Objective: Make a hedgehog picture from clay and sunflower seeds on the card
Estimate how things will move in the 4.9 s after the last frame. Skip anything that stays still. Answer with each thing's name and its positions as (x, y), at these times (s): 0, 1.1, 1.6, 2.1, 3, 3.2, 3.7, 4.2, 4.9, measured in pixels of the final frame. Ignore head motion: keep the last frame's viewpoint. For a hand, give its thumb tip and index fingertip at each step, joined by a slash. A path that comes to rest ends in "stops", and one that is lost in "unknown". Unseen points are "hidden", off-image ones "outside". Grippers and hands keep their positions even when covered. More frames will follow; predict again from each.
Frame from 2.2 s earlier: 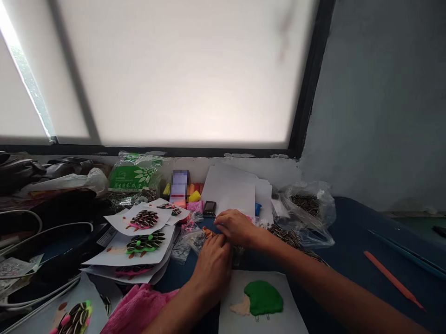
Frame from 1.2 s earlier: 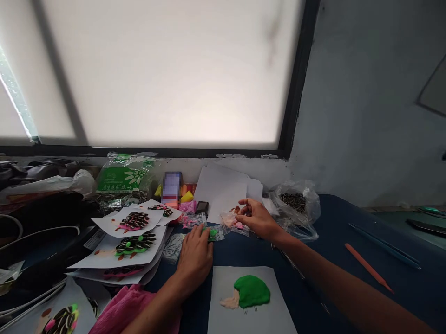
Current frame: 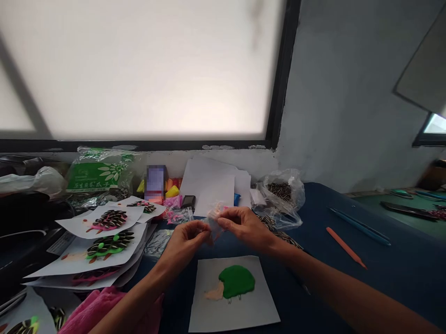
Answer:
left hand: (216, 229)/(213, 235) (216, 223)/(214, 237) (216, 224)/(215, 236) (211, 220)/(207, 229) (215, 223)/(207, 237) (216, 224)/(213, 240) (218, 228)/(212, 235) (215, 226)/(211, 238) (216, 225)/(209, 239)
right hand: (216, 220)/(215, 224) (213, 227)/(219, 231) (215, 224)/(218, 229) (215, 226)/(230, 226) (212, 236)/(212, 241) (213, 236)/(213, 239) (214, 234)/(212, 235) stops

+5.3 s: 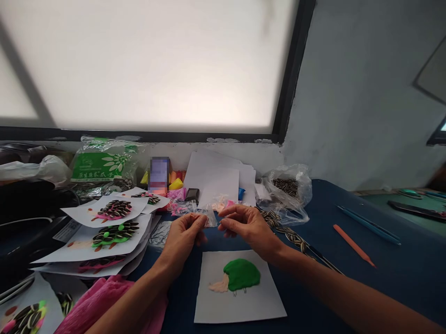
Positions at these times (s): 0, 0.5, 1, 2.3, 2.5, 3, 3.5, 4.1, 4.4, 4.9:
small clear bag of brown clay: (210, 219) (211, 220) (217, 229) (219, 232) (219, 232) (219, 232) (219, 225) (227, 231) (226, 232) (224, 233)
round brown clay nose: (220, 225) hidden hidden hidden hidden hidden (209, 286) stops
left hand: (212, 214)/(206, 226) (214, 218)/(209, 230) (219, 226)/(213, 238) (220, 228)/(211, 241) (219, 228)/(211, 241) (219, 227)/(212, 241) (220, 221)/(215, 236) (225, 222)/(226, 241) (225, 224)/(221, 229) (222, 221)/(216, 237)
right hand: (219, 220)/(218, 219) (215, 238)/(215, 234) (218, 271)/(212, 275) (223, 291)/(219, 299) (223, 290)/(220, 299) (224, 281)/(214, 289) (230, 228)/(228, 234) (231, 223)/(234, 239) (229, 228)/(230, 234) (227, 237)/(229, 236)

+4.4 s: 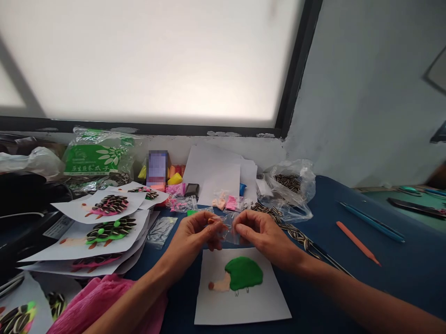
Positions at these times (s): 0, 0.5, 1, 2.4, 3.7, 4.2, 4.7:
left hand: (228, 222)/(223, 226) (225, 219)/(218, 234) (225, 219)/(222, 229) (236, 229)/(231, 240) (229, 219)/(229, 227) (232, 227)/(223, 231) (230, 226)/(222, 227)
right hand: (232, 226)/(233, 232) (230, 235)/(231, 234) (231, 224)/(236, 231) (228, 230)/(232, 236) (240, 228)/(227, 231) (230, 230)/(228, 231) (233, 228)/(227, 235)

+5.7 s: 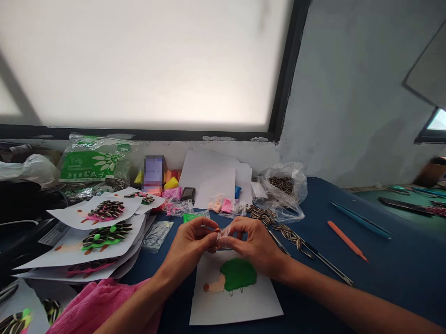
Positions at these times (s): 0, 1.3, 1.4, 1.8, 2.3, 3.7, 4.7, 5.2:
small clear bag of brown clay: (222, 239) (225, 233) (225, 232) (225, 229) (197, 232) (205, 255) (208, 285) (202, 279)
left hand: (226, 232)/(218, 229) (231, 227)/(226, 239) (232, 226)/(226, 238) (229, 222)/(227, 225) (206, 222)/(209, 227) (227, 225)/(219, 237) (229, 230)/(235, 250) (230, 229)/(239, 244)
right hand: (220, 238)/(220, 243) (227, 230)/(224, 238) (227, 229)/(224, 236) (227, 227)/(224, 232) (232, 215)/(227, 219) (231, 224)/(227, 226) (220, 240)/(222, 231) (223, 238)/(221, 228)

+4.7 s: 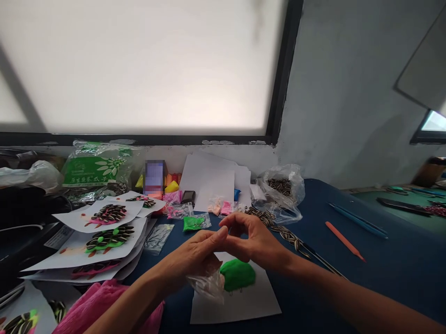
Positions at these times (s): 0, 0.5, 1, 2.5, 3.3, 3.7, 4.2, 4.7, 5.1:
small clear bag of brown clay: (208, 283) (202, 278) hidden (181, 277) stops
small brown clay leg: hidden hidden (222, 236) (241, 288) hidden hidden hidden hidden hidden
right hand: (219, 240)/(221, 232) (221, 238)/(220, 229) (223, 237)/(216, 232) (247, 280)/(245, 295) (244, 284)/(245, 299) (245, 287)/(242, 299) (247, 288)/(244, 299) (248, 285)/(244, 299) (244, 285)/(245, 300)

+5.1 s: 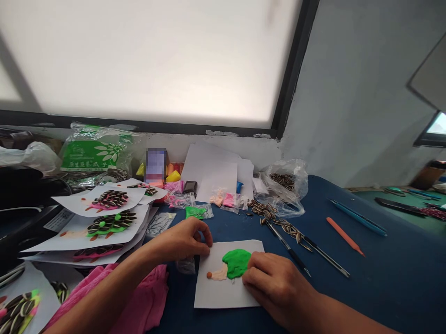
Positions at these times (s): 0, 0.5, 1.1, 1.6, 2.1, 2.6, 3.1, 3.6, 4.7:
right hand: (248, 274)/(248, 289) (250, 275)/(249, 285) (250, 277)/(249, 288) (253, 284)/(252, 298) (264, 271)/(245, 276) (258, 273)/(254, 281) (266, 287)/(246, 284) (261, 285)/(244, 281) (272, 297)/(250, 295)

